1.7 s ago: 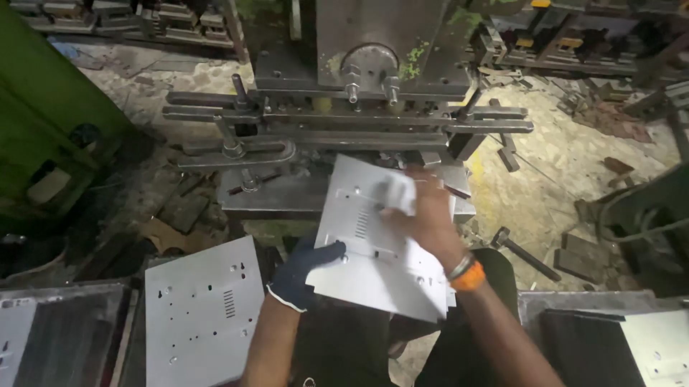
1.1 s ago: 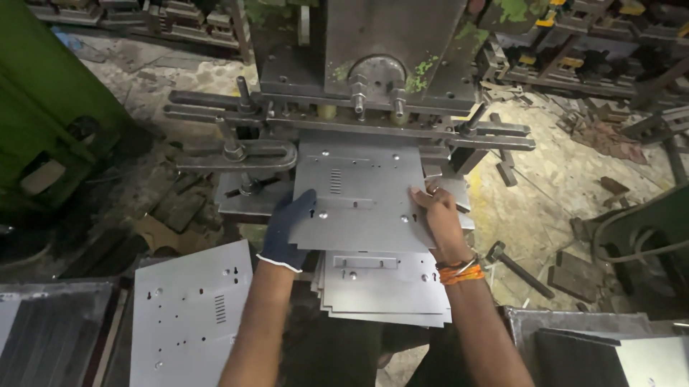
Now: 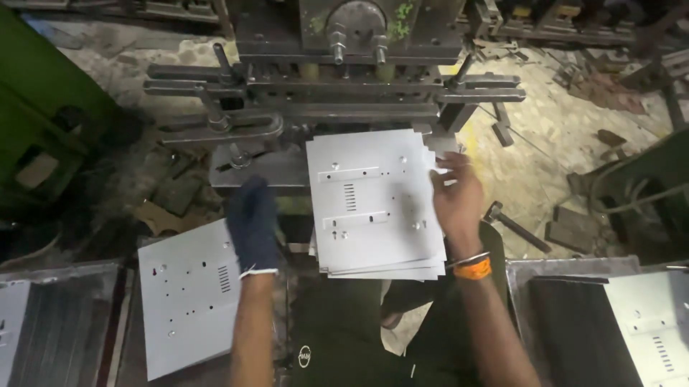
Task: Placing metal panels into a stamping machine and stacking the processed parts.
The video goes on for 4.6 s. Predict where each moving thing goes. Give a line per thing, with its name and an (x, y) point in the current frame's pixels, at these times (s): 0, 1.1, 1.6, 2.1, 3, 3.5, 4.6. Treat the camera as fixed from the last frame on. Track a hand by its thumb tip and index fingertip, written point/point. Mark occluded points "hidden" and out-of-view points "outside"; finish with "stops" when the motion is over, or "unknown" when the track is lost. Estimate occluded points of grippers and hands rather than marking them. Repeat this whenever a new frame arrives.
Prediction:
perforated metal panel: (194, 295) (211, 279) (353, 165) (359, 159) (348, 218) (374, 189) (362, 160)
left hand: (271, 194)/(264, 181) (166, 306)/(142, 314) (309, 181)/(311, 170) (308, 161)/(313, 155) (299, 192)/(335, 184) (335, 193)/(342, 181) (310, 145)/(316, 139)
right hand: (434, 174)/(443, 157) (266, 292)/(270, 269) (418, 167)/(410, 161) (414, 157)/(411, 160) (370, 188)/(360, 147) (429, 171)/(452, 157) (417, 150)/(423, 150)

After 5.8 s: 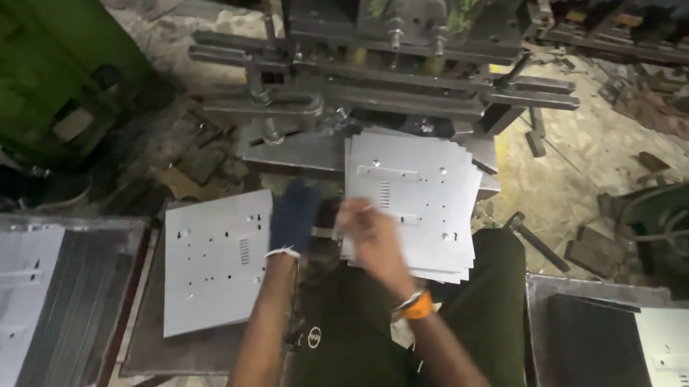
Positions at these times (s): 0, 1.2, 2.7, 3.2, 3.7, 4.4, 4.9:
perforated metal panel: (217, 261) (374, 216) (386, 196) (405, 168) (398, 146) (393, 146) (417, 204)
left hand: (313, 194)/(306, 181) (312, 229)/(310, 190) (341, 174)/(358, 165) (364, 171)/(374, 156) (353, 129)/(358, 124) (343, 124)/(346, 122) (339, 168)/(331, 157)
right hand: (347, 222)/(345, 210) (422, 226)/(430, 204) (417, 168)/(415, 128) (466, 164)/(479, 156) (458, 140)/(450, 146) (454, 141)/(459, 140) (494, 193)/(514, 184)

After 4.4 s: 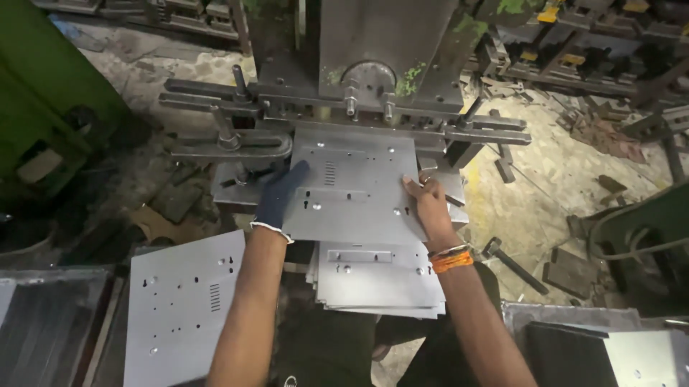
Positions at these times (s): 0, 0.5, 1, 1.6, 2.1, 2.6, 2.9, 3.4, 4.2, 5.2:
perforated metal panel: (353, 185) (378, 242) (376, 246) (366, 256) stops
perforated metal panel: (185, 307) (185, 307) (185, 307) (183, 315) (178, 322) (186, 320) (180, 318) (169, 309) (365, 201) (360, 210)
left hand: (302, 167)/(306, 165) (295, 213)/(289, 201) (345, 222)/(312, 198) (147, 325)/(110, 340) (145, 326)/(128, 361) (148, 325)/(138, 356) (150, 325)/(129, 354) (152, 323)/(127, 351) (321, 210)/(325, 208) (283, 199)/(321, 188)
right hand: (409, 180)/(416, 178) (449, 230)/(468, 219) (402, 247)/(444, 232) (207, 358)/(225, 335) (202, 356)/(208, 337) outside/(211, 330) (199, 350)/(243, 305) (176, 366)/(189, 333) (421, 214)/(417, 219) (403, 212)/(417, 193)

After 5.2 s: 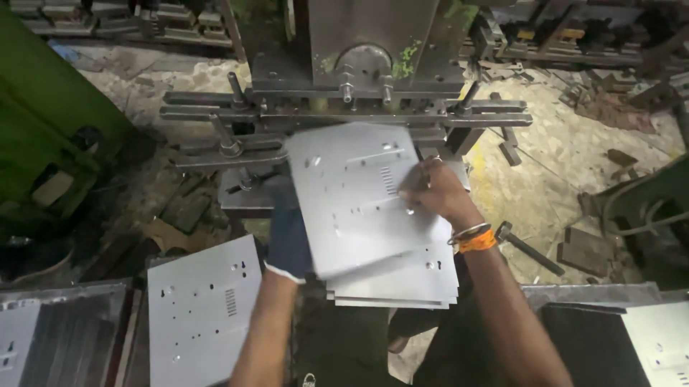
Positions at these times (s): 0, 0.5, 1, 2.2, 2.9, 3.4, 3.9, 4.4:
perforated metal panel: (361, 197) (365, 243) (352, 178) (379, 225) (362, 249) stops
perforated metal panel: (202, 312) (202, 312) (202, 312) (202, 312) (197, 314) (183, 302) (357, 218) (357, 175)
left hand: (283, 189)/(320, 177) (329, 254)/(340, 228) (307, 171)/(313, 166) (332, 213)/(317, 190) (162, 323)/(130, 342) (145, 328)/(139, 337) (311, 224)/(318, 209) (308, 168)/(312, 165)
right hand: (403, 195)/(416, 176) (369, 215)/(365, 183) (405, 168)/(409, 176) (428, 215)/(448, 182) (226, 338)/(237, 321) (208, 322)/(221, 294) (406, 211)/(425, 200) (405, 162)/(411, 167)

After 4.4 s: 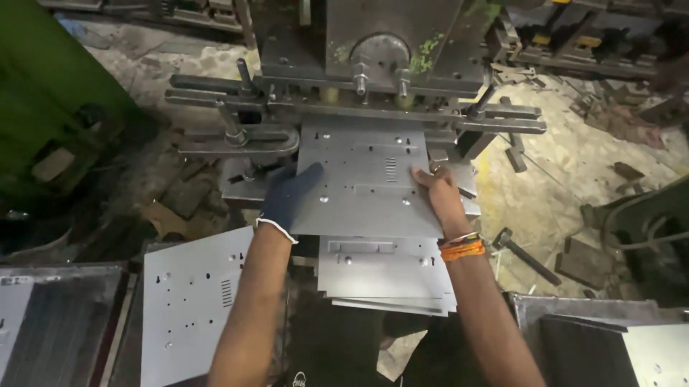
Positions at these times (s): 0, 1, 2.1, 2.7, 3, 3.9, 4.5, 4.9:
perforated metal panel: (366, 178) (380, 245) (359, 179) (387, 208) (400, 237) (384, 260) stops
perforated metal panel: (197, 304) (197, 304) (197, 304) (197, 304) (197, 304) (200, 307) (269, 278) (375, 179)
left hand: (317, 169)/(320, 166) (317, 235)/(328, 230) (310, 211)/(307, 188) (305, 225)/(304, 205) (368, 225)/(327, 194) (166, 311)/(146, 336) (223, 300)/(224, 285) (328, 175)/(331, 172)
right hand: (416, 168)/(421, 173) (354, 215)/(363, 173) (408, 168)/(407, 170) (426, 194)/(434, 180) (436, 230)/(457, 224) (222, 339)/(231, 322) (332, 305)/(339, 276) (431, 180)/(428, 180)

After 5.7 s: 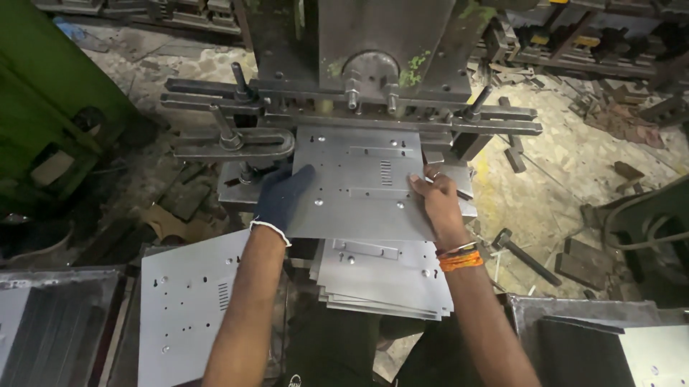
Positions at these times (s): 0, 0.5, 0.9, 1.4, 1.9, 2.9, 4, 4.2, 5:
perforated metal panel: (361, 183) (365, 213) (381, 231) (368, 179) (363, 183) (383, 284) stops
perforated metal panel: (192, 306) (192, 306) (192, 306) (192, 306) (192, 306) (188, 321) (366, 207) (363, 194) (367, 213)
left hand: (309, 171)/(313, 170) (276, 188)/(321, 175) (340, 245)/(348, 238) (318, 177)/(322, 173) (309, 174)/(317, 171) (171, 294)/(141, 291) (323, 199)/(321, 185) (317, 177)/(318, 171) (298, 188)/(322, 178)
right hand: (413, 176)/(416, 176) (398, 194)/(409, 181) (376, 217)/(393, 174) (425, 172)/(427, 171) (419, 171)/(419, 172) (253, 313)/(255, 277) (419, 200)/(418, 192) (414, 180)/(422, 193) (402, 194)/(415, 180)

